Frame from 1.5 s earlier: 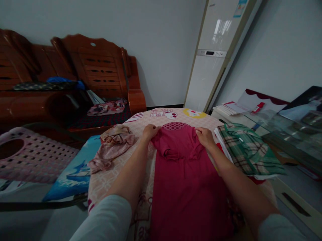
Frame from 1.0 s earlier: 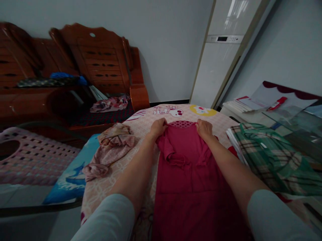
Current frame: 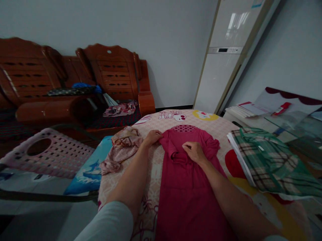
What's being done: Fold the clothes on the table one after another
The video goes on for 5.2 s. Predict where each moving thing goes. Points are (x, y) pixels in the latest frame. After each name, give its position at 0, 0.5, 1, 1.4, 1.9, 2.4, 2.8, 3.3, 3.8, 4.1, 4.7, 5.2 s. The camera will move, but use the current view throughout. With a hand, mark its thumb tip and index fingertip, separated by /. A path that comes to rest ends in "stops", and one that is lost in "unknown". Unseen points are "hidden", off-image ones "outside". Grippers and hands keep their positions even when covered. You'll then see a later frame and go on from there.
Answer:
left hand: (162, 137)/(163, 137) (169, 143)/(173, 140) (164, 139)/(168, 140) (169, 134)/(175, 131) (174, 139)/(172, 142) (172, 135)/(172, 135) (178, 134)/(178, 134) (190, 142)/(191, 142) (184, 137)/(189, 138) (164, 133)/(170, 131) (167, 133)/(169, 134) (168, 133)/(168, 132)
right hand: (183, 146)/(182, 149) (183, 147)/(181, 150) (182, 146)/(182, 152) (179, 151)/(181, 154) (184, 156)/(182, 156) (187, 154)/(185, 155) (183, 157)/(185, 158) (190, 160)/(194, 162) (189, 150)/(194, 155) (195, 139)/(194, 137) (194, 141)/(193, 142) (195, 141)/(193, 142)

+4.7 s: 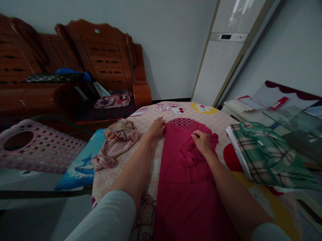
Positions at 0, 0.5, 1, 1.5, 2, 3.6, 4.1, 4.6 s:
left hand: (164, 126)/(166, 128) (165, 126)/(165, 125) (165, 122)/(166, 125) (166, 124)/(169, 125) (163, 126)/(167, 125) (190, 140)/(194, 137) stops
right hand: (192, 135)/(191, 136) (193, 135)/(191, 136) (192, 136)/(191, 135) (192, 136)/(191, 136) (191, 138)/(190, 134) (210, 156)/(215, 157) (191, 160)/(198, 157) (194, 161)/(197, 164)

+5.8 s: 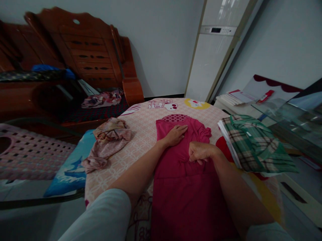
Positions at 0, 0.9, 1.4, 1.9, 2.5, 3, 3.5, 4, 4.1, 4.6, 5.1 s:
left hand: (183, 136)/(189, 129) (188, 134)/(192, 130) (193, 148)/(195, 136) (195, 139)/(196, 132) (187, 133)/(185, 123) (187, 129)/(185, 130) (184, 129)/(184, 128) (183, 129)/(184, 128) (184, 129)/(184, 128) (183, 129)/(184, 128) (184, 124)/(181, 125)
right hand: (192, 161)/(197, 163) (210, 128)/(209, 129) (206, 133)/(208, 135) (202, 123)/(203, 123) (196, 144)/(201, 145) (198, 143)/(197, 143) (197, 144)/(195, 146) (195, 142)/(195, 144) (195, 141)/(196, 144) (196, 150)/(204, 151) (190, 139)/(195, 140)

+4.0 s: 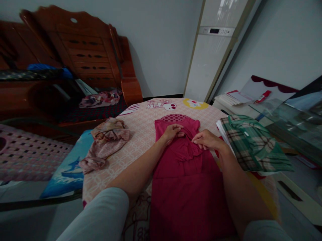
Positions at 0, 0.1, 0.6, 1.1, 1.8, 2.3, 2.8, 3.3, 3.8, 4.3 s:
left hand: (182, 129)/(183, 128) (182, 129)/(183, 128) (182, 129)/(183, 128) (183, 124)/(180, 125) (171, 131)/(173, 127) (194, 126)/(195, 123) (193, 121)/(190, 125) unknown
right hand: (194, 142)/(193, 144) (193, 141)/(195, 144) (194, 149)/(202, 150) (189, 139)/(194, 139) (192, 131)/(191, 133) (189, 134)/(188, 134) (201, 130)/(197, 128) (198, 131)/(194, 128) (189, 133)/(188, 128) (186, 132)/(188, 126)

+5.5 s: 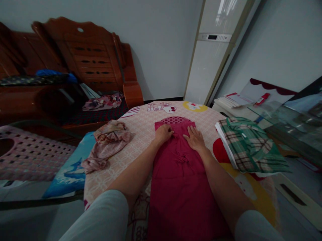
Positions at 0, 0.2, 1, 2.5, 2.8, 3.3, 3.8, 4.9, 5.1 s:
left hand: (173, 131)/(171, 132) (173, 130)/(172, 130) (170, 131)/(173, 130) (187, 158)/(186, 158) (167, 135)/(169, 130) (166, 136)/(167, 132) (163, 134)/(167, 132) (180, 147)/(181, 137) (180, 147)/(181, 135)

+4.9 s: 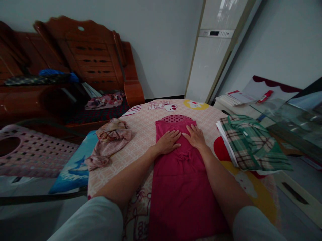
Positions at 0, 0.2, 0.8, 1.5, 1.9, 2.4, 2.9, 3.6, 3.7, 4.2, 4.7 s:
magenta shirt: (180, 161) (180, 161) (181, 161) (184, 169) (184, 169) (184, 170) (184, 170) (185, 169) (185, 168) (182, 154) (181, 147)
left hand: (181, 145)/(182, 135) (181, 145)/(182, 133) (181, 146)/(181, 134) (177, 142)/(178, 135) (180, 176)/(180, 170) (180, 180)/(180, 172) (178, 182)/(178, 175) (179, 173)/(177, 172) (178, 165)/(176, 166) (170, 134)/(168, 136) (168, 123)/(168, 123)
right hand: (183, 133)/(187, 126) (183, 133)/(187, 126) (184, 133)/(187, 126) (198, 148)/(194, 143) (209, 180)/(206, 174) (208, 182)/(209, 179) (208, 185)/(208, 178) (207, 174)/(210, 172) (204, 166)/(207, 164) (192, 133)/(193, 131) (186, 123)/(187, 122)

